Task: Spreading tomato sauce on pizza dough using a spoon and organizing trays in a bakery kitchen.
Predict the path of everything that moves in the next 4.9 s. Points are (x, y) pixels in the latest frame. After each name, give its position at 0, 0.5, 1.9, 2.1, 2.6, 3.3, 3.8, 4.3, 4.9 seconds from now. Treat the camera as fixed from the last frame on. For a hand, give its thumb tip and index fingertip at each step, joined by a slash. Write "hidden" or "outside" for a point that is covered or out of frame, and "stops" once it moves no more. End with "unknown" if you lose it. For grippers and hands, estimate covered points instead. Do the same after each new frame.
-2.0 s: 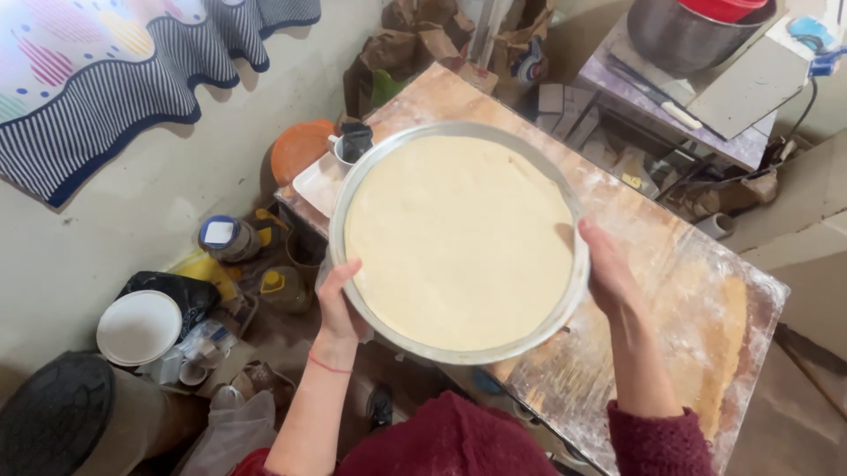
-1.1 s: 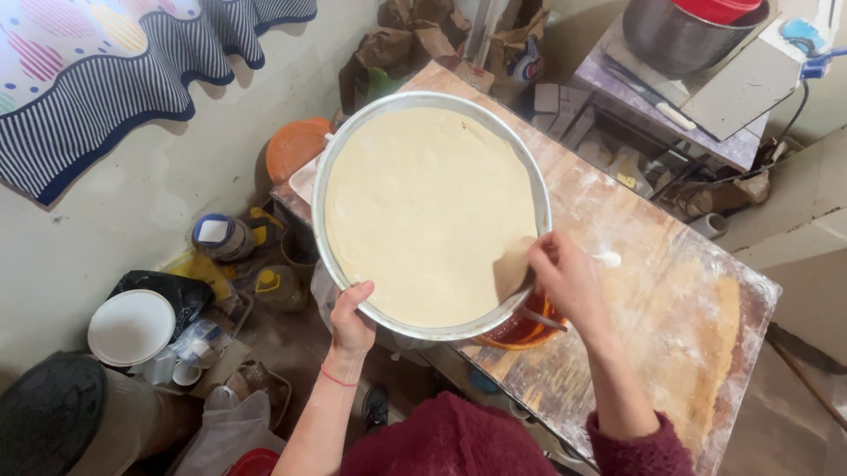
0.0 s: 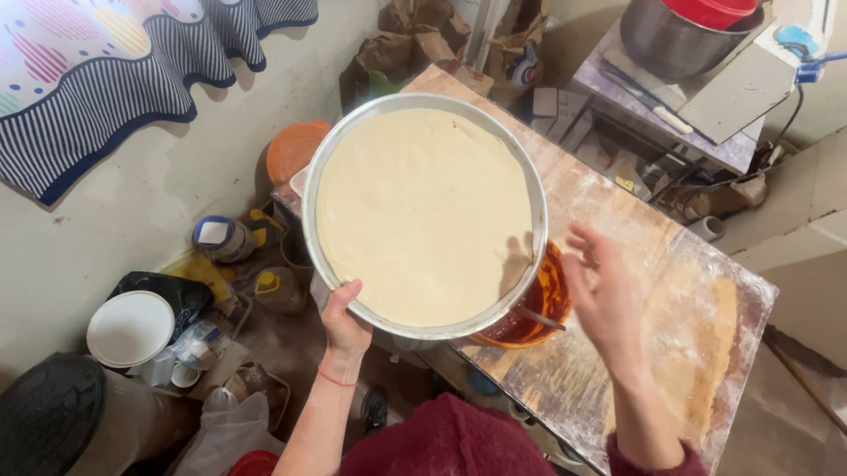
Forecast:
round metal pizza pan with dough: (425, 216) (428, 220) (371, 214) (373, 212) (375, 218) (467, 268) (478, 266) (490, 262) (482, 258)
metal spoon: (535, 316) hidden (514, 267) (506, 279) (547, 270) (487, 221) (496, 193) (455, 209) (507, 291)
left hand: (354, 286)/(358, 252) (356, 287)/(362, 256) (305, 290)/(312, 258) (307, 285)/(314, 255) (304, 272)/(320, 248) (358, 281)/(394, 261) (362, 278)/(400, 256) (364, 253)/(403, 235) (356, 196)/(403, 192)
right hand: (563, 257)/(570, 229) (535, 271)/(529, 254) (522, 278)/(517, 266) (518, 282)/(505, 270) (581, 279)/(561, 273) (512, 224)/(500, 213) (519, 208)/(512, 191) (491, 232)/(466, 221) (542, 278)/(517, 273)

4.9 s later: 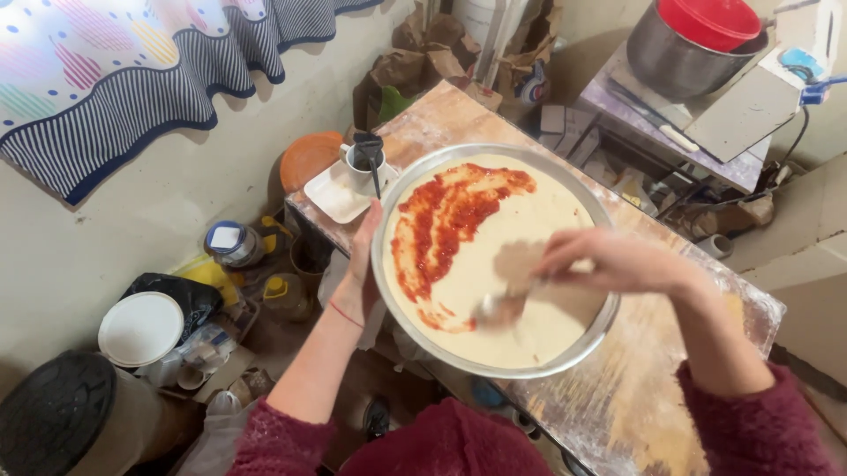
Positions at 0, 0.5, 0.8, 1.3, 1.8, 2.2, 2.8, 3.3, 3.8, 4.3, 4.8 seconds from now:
round metal pizza pan with dough: (495, 260) (498, 244) (512, 245) (528, 257) (531, 263) (505, 265) (502, 268) (389, 240) (363, 242) stops
metal spoon: (519, 294) (525, 277) (489, 240) (482, 214) (470, 255) (546, 199) (524, 186) (560, 270) (534, 276) (514, 281) (503, 312)
left hand: (375, 198)/(419, 195) (375, 168)/(419, 169) (388, 164)/(431, 169) (408, 164)/(450, 170) (415, 169)/(454, 175) (391, 183)/(429, 189) (389, 199)/(427, 200) (293, 257)/(326, 229) (250, 285)/(277, 245) stops
right hand: (553, 280)/(529, 276) (554, 256)/(527, 244) (536, 244)/(511, 230) (527, 220)/(502, 205) (511, 259)/(489, 253) (574, 218)/(561, 202) (546, 206)/(534, 193) (582, 273)/(568, 264) (537, 309)/(542, 310) (516, 278)/(515, 271) (516, 329)/(511, 321)

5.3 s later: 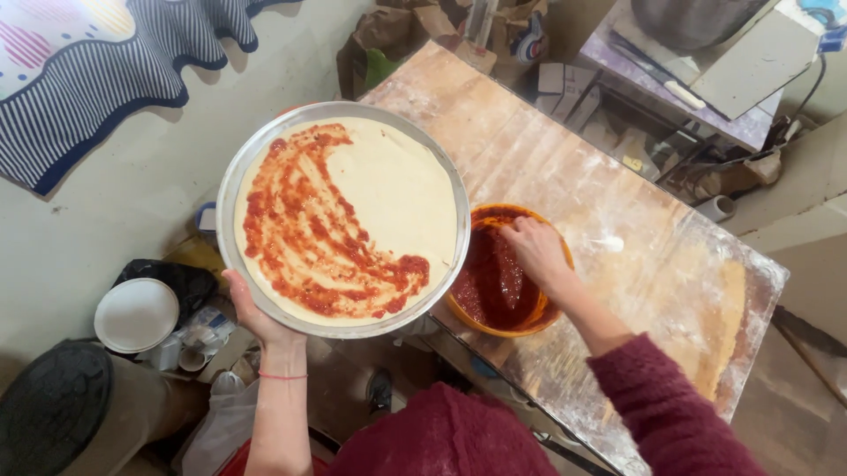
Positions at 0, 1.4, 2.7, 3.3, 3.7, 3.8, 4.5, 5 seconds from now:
round metal pizza pan with dough: (344, 219) (421, 270) (403, 230) (421, 243) (421, 248) (432, 253) (426, 254) (368, 275)
metal spoon: (504, 238) (526, 225) (517, 221) (507, 171) (506, 248) (499, 205) (485, 183) (414, 233)
left hand: (223, 275)/(250, 231) (277, 256)/(325, 236) (265, 253)/(306, 216) (281, 248)/(329, 215) (276, 237)/(330, 212) (283, 235)/(336, 214) (279, 236)/(329, 216) (208, 313)/(256, 269)
right hand: (519, 239)/(510, 230) (573, 221)/(555, 210) (553, 244)/(534, 223) (533, 196)/(516, 177) (539, 238)/(521, 231) (520, 217)/(501, 209) (523, 205)/(503, 192) (453, 224)/(422, 220)

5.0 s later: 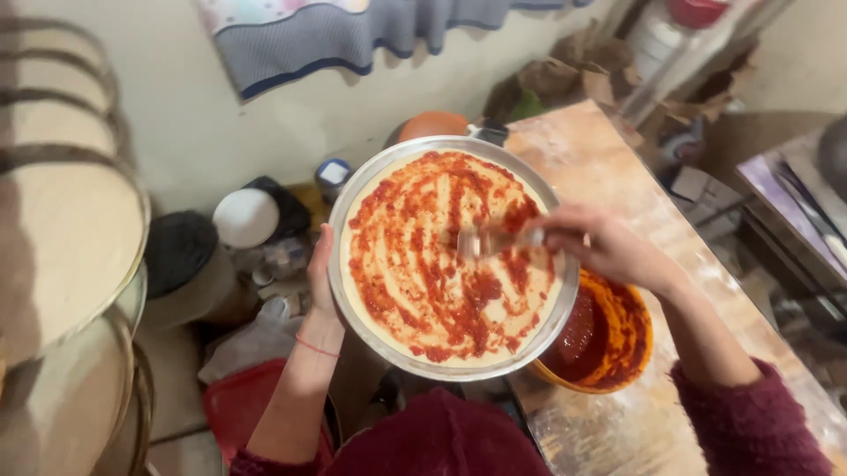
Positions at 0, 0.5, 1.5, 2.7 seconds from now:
round metal pizza pan with dough: (453, 258) (445, 273) (421, 267) (398, 262)
metal spoon: (511, 239) (508, 281) (521, 275) (586, 324)
left hand: (324, 225)/(369, 211) (305, 268)/(352, 240) (298, 294)/(331, 260) (347, 360)/(332, 318)
right hand: (548, 247)/(522, 232) (550, 274)/(523, 266) (556, 278)/(536, 264) (602, 327)/(598, 326)

